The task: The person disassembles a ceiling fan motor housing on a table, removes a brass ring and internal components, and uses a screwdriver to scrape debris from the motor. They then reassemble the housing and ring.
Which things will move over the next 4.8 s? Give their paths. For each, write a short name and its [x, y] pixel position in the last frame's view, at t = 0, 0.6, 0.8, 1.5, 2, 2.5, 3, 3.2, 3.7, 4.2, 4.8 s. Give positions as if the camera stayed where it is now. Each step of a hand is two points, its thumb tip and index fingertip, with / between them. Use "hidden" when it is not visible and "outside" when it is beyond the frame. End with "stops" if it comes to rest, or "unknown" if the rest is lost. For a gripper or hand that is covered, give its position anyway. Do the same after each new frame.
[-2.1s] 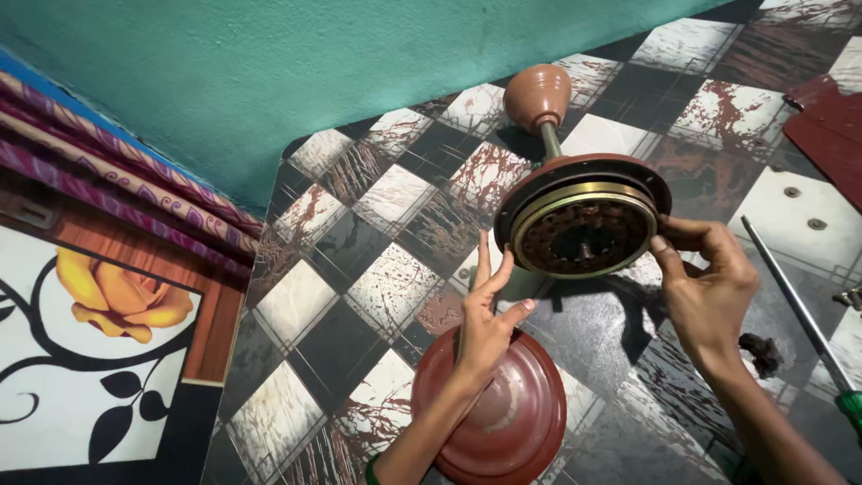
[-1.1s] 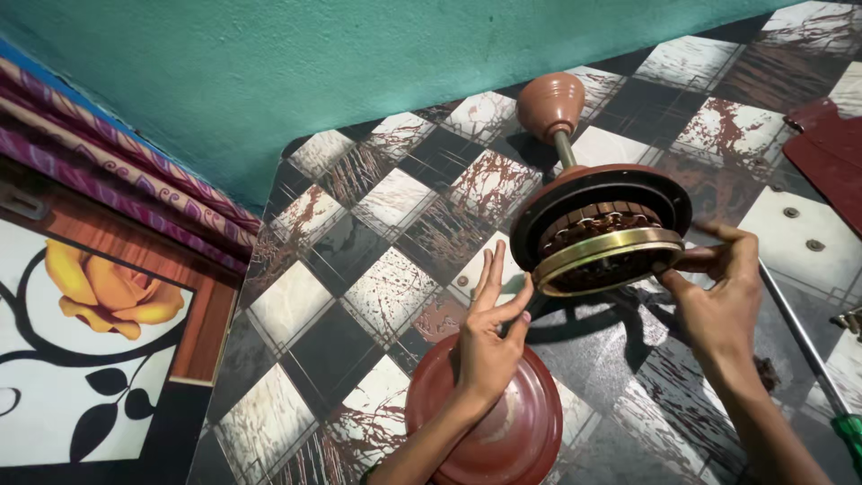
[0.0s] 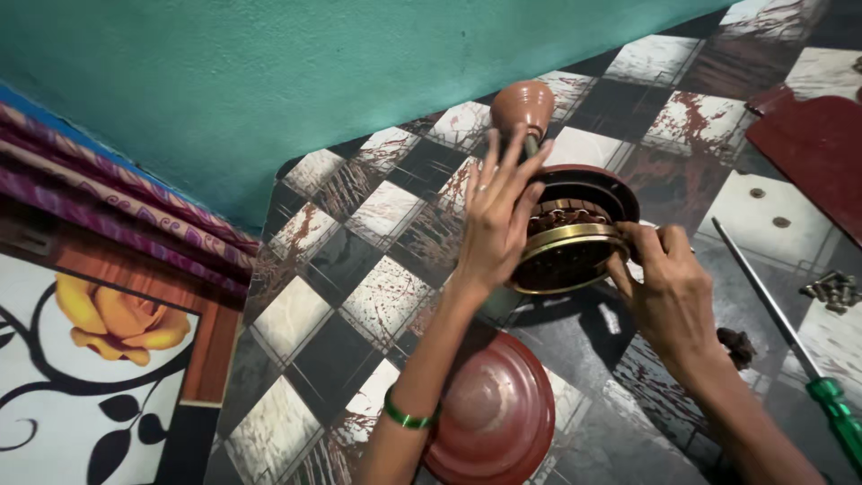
ceiling fan motor with downrod and canopy: [566, 216] [564, 222] [564, 223] [558, 220] [562, 222] [569, 234] [565, 242] [558, 239] [547, 238] [532, 229] [536, 230]
brass rotor ring: [566, 259] [649, 329] [732, 298] [787, 264] [767, 279] [781, 286] [772, 277] stops
small dark rag: [735, 346] [735, 346] [735, 346] [735, 346] [740, 348] [745, 350] [750, 352] [657, 316] [595, 187] [594, 195] [593, 203]
left hand: [535, 183]/[547, 145] [535, 179]/[555, 158] [533, 176]/[551, 157] [528, 172]/[547, 156] [530, 170]/[547, 154] [535, 179]/[546, 161] [525, 192]/[530, 171] [521, 184]/[541, 157] [501, 192]/[539, 168] stops
right hand: [611, 256]/[626, 227] [703, 322]/[709, 283] [804, 292]/[818, 258] [826, 305]/[846, 287] [743, 343]/[747, 323] [743, 375]/[780, 368] [768, 382]/[765, 350] [682, 352]/[671, 313] [607, 206]/[612, 189] [532, 289]/[503, 274] [611, 214]/[602, 197]

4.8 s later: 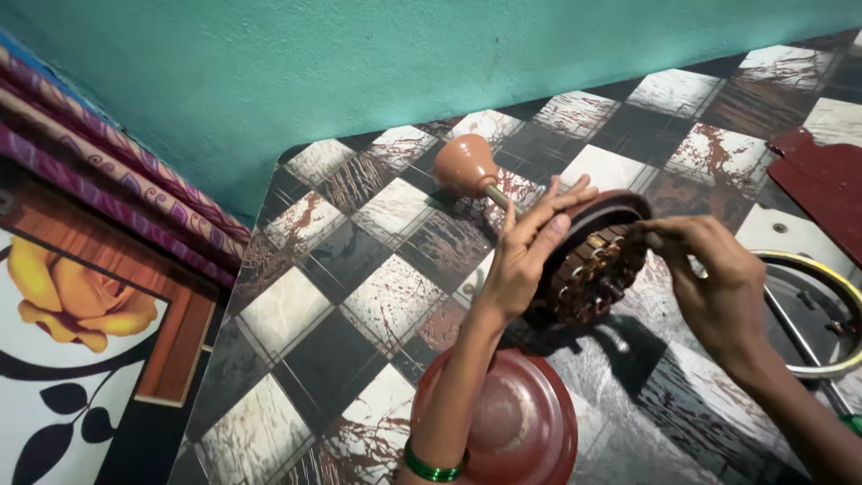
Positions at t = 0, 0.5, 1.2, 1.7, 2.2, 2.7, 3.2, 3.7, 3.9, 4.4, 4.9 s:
ceiling fan motor with downrod and canopy: [586, 256] [588, 251] [596, 244] [608, 252] [616, 269] [613, 267] [611, 270] [618, 267] [620, 267] [617, 268] [620, 259]
small dark rag: [641, 234] [658, 230] [657, 247] [656, 258] [663, 256] [680, 265] [613, 316] [638, 347] [574, 345] [590, 339] [558, 279]
left hand: [562, 217]/[593, 196] [558, 216]/[589, 201] [568, 222]/[559, 178] [567, 221]/[531, 171] [598, 290]/[583, 238] [621, 355]/[570, 265] [616, 362]/[567, 264] [574, 326]/[564, 255] [567, 319]/[558, 249] [561, 317]/[556, 254] [541, 308]/[539, 248]
right hand: [656, 247]/[649, 229] [669, 252]/[656, 229] [614, 232]/[611, 220] [660, 282]/[657, 260] [666, 269]/[663, 251] [691, 290]/[691, 269] [626, 352]/[616, 326] [650, 367]/[640, 341] [594, 385]/[573, 351] [616, 368]/[583, 337] [574, 308]/[572, 281]

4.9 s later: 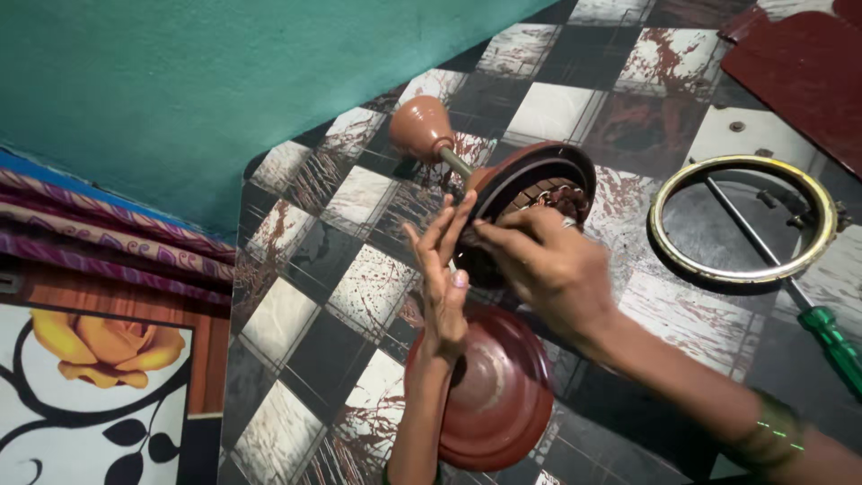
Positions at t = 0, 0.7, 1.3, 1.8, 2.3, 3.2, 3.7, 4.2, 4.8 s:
ceiling fan motor with downrod and canopy: [528, 199] [503, 214] [522, 227] [520, 244] [521, 240] [527, 233] [525, 229] [528, 220] [528, 220]
small dark rag: [470, 236] [491, 190] hidden hidden [601, 197] [562, 270] [549, 213] [537, 239] [575, 239]
left hand: [460, 268]/[449, 208] [449, 264]/[452, 206] [491, 246]/[475, 205] [460, 254]/[461, 220] [454, 278]/[450, 221] [459, 270]/[455, 198] [457, 270]/[449, 197] [453, 266]/[448, 195] [455, 264]/[442, 198]
right hand: [501, 257]/[489, 233] [503, 207]/[502, 184] [567, 261]/[565, 251] [574, 226]/[585, 227] [605, 193]/[605, 199] [569, 287]/[567, 276] [567, 227]/[571, 200] [544, 249]/[553, 246] [580, 252]/[588, 241]

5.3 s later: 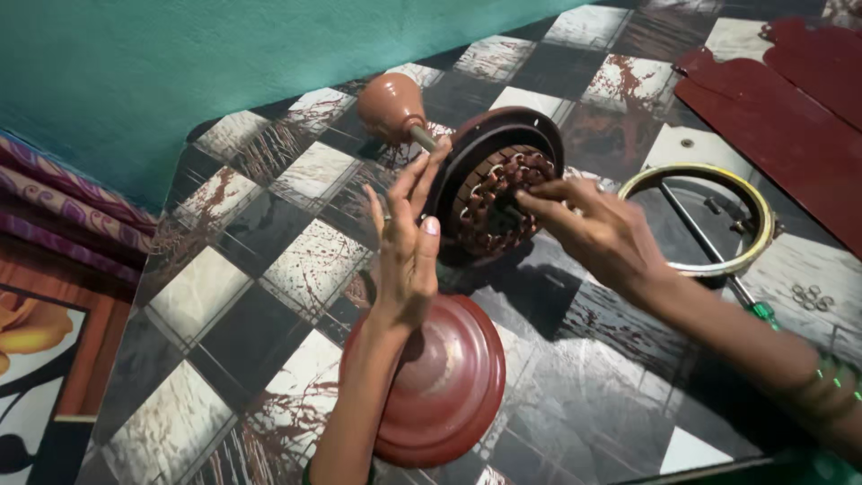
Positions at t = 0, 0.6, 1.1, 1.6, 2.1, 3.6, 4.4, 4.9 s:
ceiling fan motor with downrod and canopy: [493, 183] [491, 180] [492, 175] [497, 180] [495, 168] [514, 180] [512, 180] [516, 187]
round red-brown motor cover: [424, 379] [424, 379] [424, 379] [424, 379] [424, 379] [420, 372] [351, 303] [344, 293]
small dark rag: [515, 199] [531, 213] [609, 180] [585, 147] [524, 117] [571, 127] [567, 135] [618, 223]
left hand: [433, 219]/[424, 154] [430, 213]/[422, 151] [433, 214]/[420, 152] [456, 205]/[449, 142] [456, 199]/[442, 146] [499, 417]/[428, 324] [429, 273]/[353, 179] [523, 149]/[533, 111]
right hand: [537, 217]/[521, 197] [548, 226]/[537, 212] [630, 199]/[625, 178] [600, 167]/[598, 163] [545, 127]/[524, 112] [580, 148]/[569, 113] [581, 156]/[569, 121] [632, 219]/[623, 212]

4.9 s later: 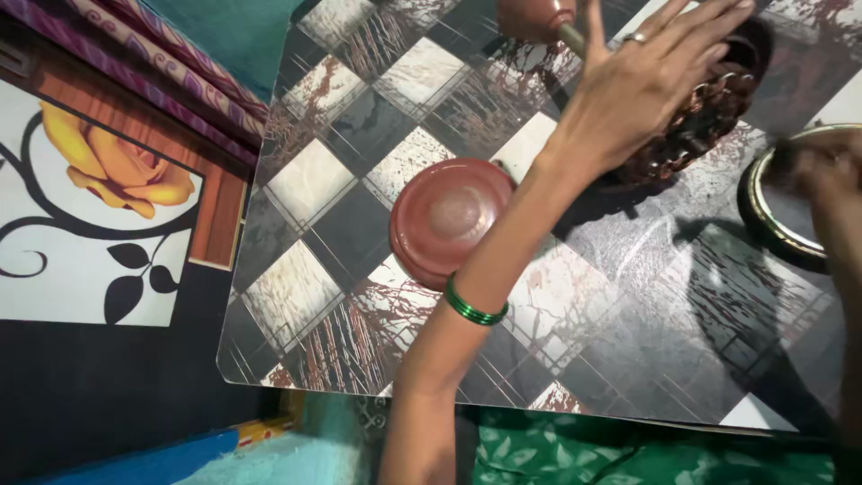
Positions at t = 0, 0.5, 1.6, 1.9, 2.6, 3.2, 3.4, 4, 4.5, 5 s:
round red-brown motor cover: [455, 222] [455, 222] [455, 222] [455, 222] [469, 225] [422, 249] stops
left hand: [715, 57]/[749, 0] [701, 87]/[717, 23] [665, 104]/[692, 37] [649, 99]/[682, 45] [651, 88]/[698, 39] [625, 82]/[674, 43] [630, 84]/[673, 46] [614, 91]/[662, 39] stops
right hand: [804, 159]/[794, 148] [471, 428]/[482, 342] [474, 392]/[472, 327] [661, 275]/[630, 243] [540, 251]/[542, 222] [552, 331]/[554, 273] [673, 295]/[672, 233] [654, 278]/[655, 224] [626, 264]/[611, 219] [533, 290]/[545, 227]

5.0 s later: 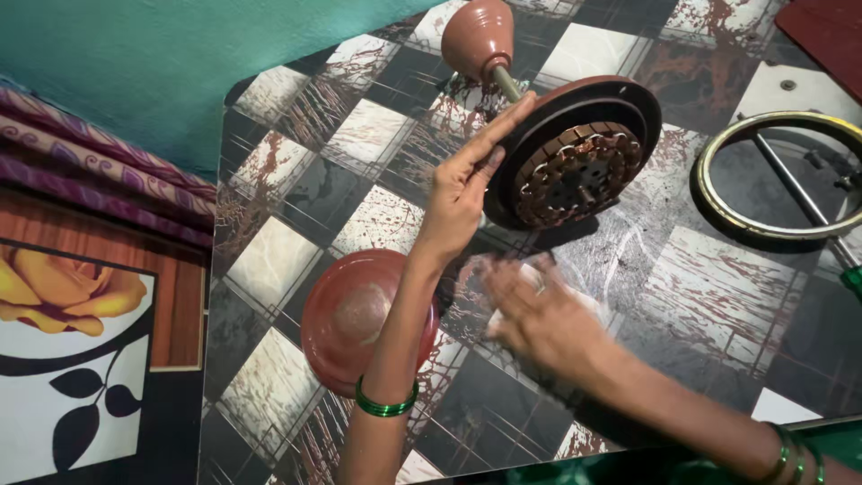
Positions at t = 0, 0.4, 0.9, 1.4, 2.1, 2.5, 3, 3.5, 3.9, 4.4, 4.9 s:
ceiling fan motor with downrod and canopy: [571, 156] [577, 152] [573, 152] [572, 152] [570, 153] [545, 161] [523, 175] [523, 169] [506, 176] [482, 175] [458, 182]
left hand: [501, 151]/[524, 107] [493, 160]/[531, 100] [487, 159]/[525, 95] [485, 158]/[520, 95] [480, 159]/[516, 98] [453, 176]/[463, 127] [524, 168]/[501, 111] [507, 164]/[483, 108] [476, 172]/[450, 127] [453, 169]/[404, 139] [512, 186]/[486, 135]
right hand: [487, 334]/[484, 271] [446, 279]/[458, 279] [575, 289]/[580, 241] [641, 280]/[626, 247] [560, 393]/[540, 370] [564, 406]/[542, 376] [600, 410]/[585, 390] [714, 383]/[687, 353] [688, 333]/[668, 297] [637, 269]/[617, 223] [566, 259]/[552, 227]

